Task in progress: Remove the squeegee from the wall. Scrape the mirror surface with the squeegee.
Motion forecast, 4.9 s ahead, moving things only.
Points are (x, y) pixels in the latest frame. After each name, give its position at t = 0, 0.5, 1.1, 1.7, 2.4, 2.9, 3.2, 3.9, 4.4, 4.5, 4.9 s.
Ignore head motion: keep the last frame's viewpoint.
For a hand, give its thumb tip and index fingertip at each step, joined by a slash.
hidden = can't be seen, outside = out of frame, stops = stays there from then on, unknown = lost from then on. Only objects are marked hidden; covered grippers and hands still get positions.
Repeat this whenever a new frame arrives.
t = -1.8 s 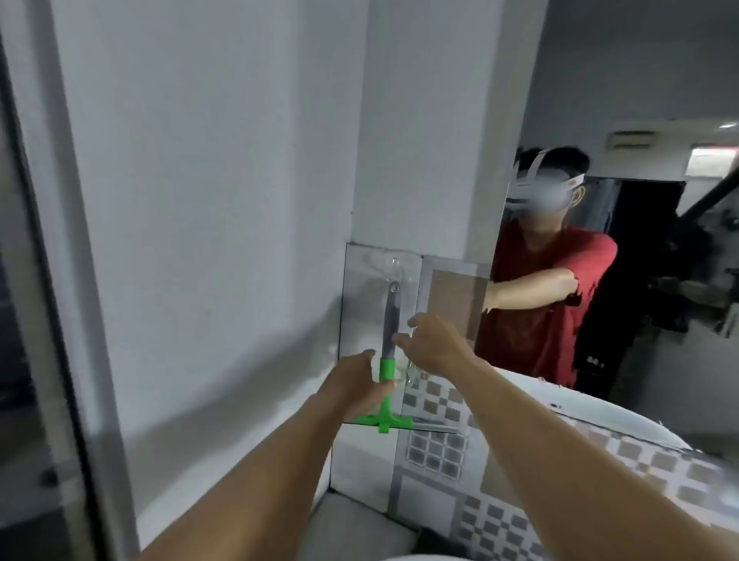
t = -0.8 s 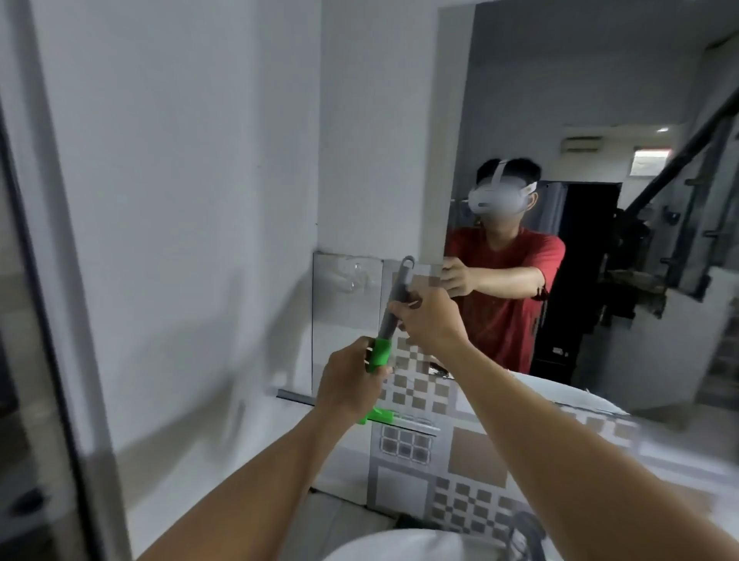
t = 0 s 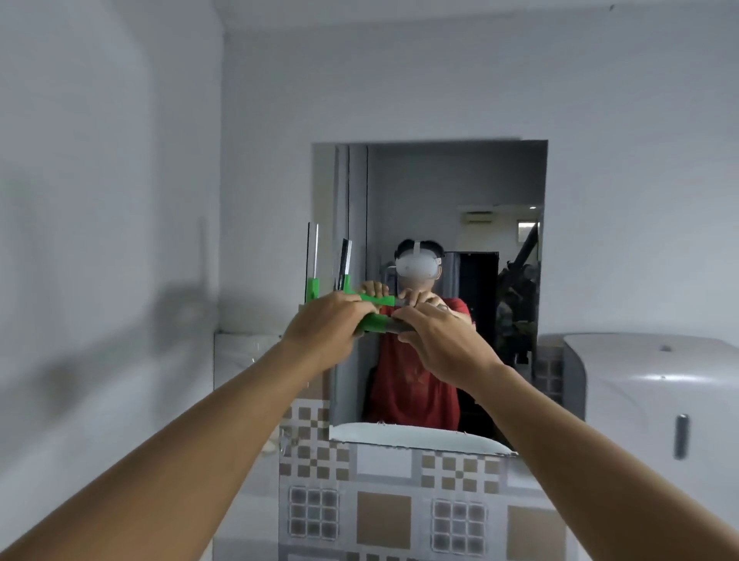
green and grey squeegee: (360, 320) (385, 241) (383, 217) (452, 214) (499, 235) (493, 285) (469, 294) (394, 299) (466, 305) (481, 302) (490, 331)
left hand: (356, 321)/(374, 310) (383, 349)/(386, 313) (373, 345)/(383, 299) (369, 348)/(379, 302) (375, 357)/(377, 309) (367, 371)/(368, 330) (365, 380)/(371, 334) (362, 402)/(368, 356) (366, 390)/(366, 353) (371, 361)/(368, 335) (375, 269)/(382, 229)
right hand: (398, 333)/(393, 316) (425, 245)/(405, 225) (432, 217)/(400, 198) (502, 230)/(477, 203) (521, 285)/(520, 244) (492, 338)/(510, 299) (449, 341)/(484, 295) (416, 351)/(406, 295) (524, 338)/(490, 292) (540, 340)/(509, 291) (514, 395)/(509, 336)

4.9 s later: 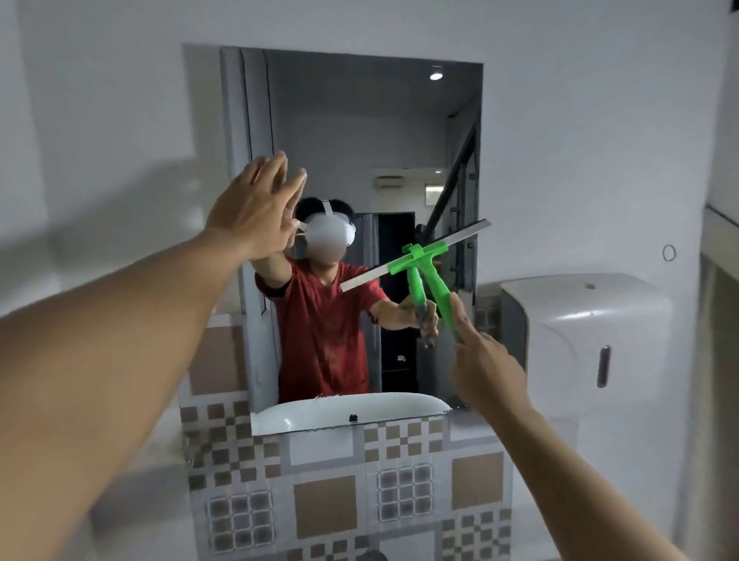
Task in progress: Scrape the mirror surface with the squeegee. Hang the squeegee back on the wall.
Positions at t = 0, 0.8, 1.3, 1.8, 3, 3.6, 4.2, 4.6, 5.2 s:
green and grey squeegee: (435, 286) (321, 310) (315, 367) (397, 359) (386, 430) (307, 465) (310, 510) (338, 526) (395, 509)
left hand: (293, 221)/(297, 169) (284, 209)/(292, 170) (276, 203)/(290, 172) (301, 278)/(293, 242) (288, 273)/(294, 227) (289, 297)/(279, 260) (289, 307)/(279, 274) (315, 365)/(320, 343) (409, 517)/(411, 511)
right hand: (464, 352)/(456, 289) (299, 372)/(334, 319) (357, 423)/(335, 362) (448, 405)/(416, 352) (348, 491)/(395, 436) (287, 550)/(322, 476) outside/(328, 508) outside/(378, 555) (465, 491)/(464, 463)

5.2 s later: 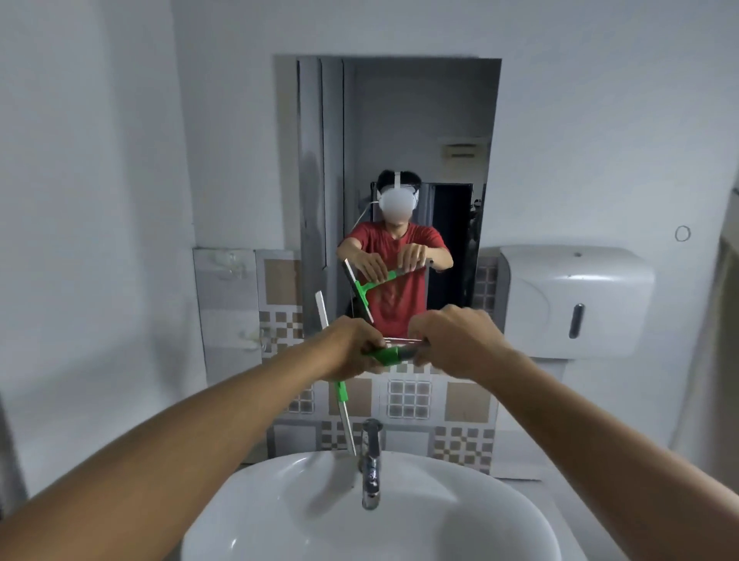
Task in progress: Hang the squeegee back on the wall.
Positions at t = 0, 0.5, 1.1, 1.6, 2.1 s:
green and grey squeegee: (372, 357) (316, 368) (241, 357) (239, 338) (238, 340)
left hand: (381, 367)/(384, 365) (325, 364)/(322, 354) (245, 338)/(242, 323) (237, 320)/(235, 295) (239, 317)/(239, 292)
right hand: (410, 350)/(415, 339) (351, 296)/(359, 263) (244, 296)/(244, 271) (238, 287)/(238, 269) (242, 288)/(242, 272)

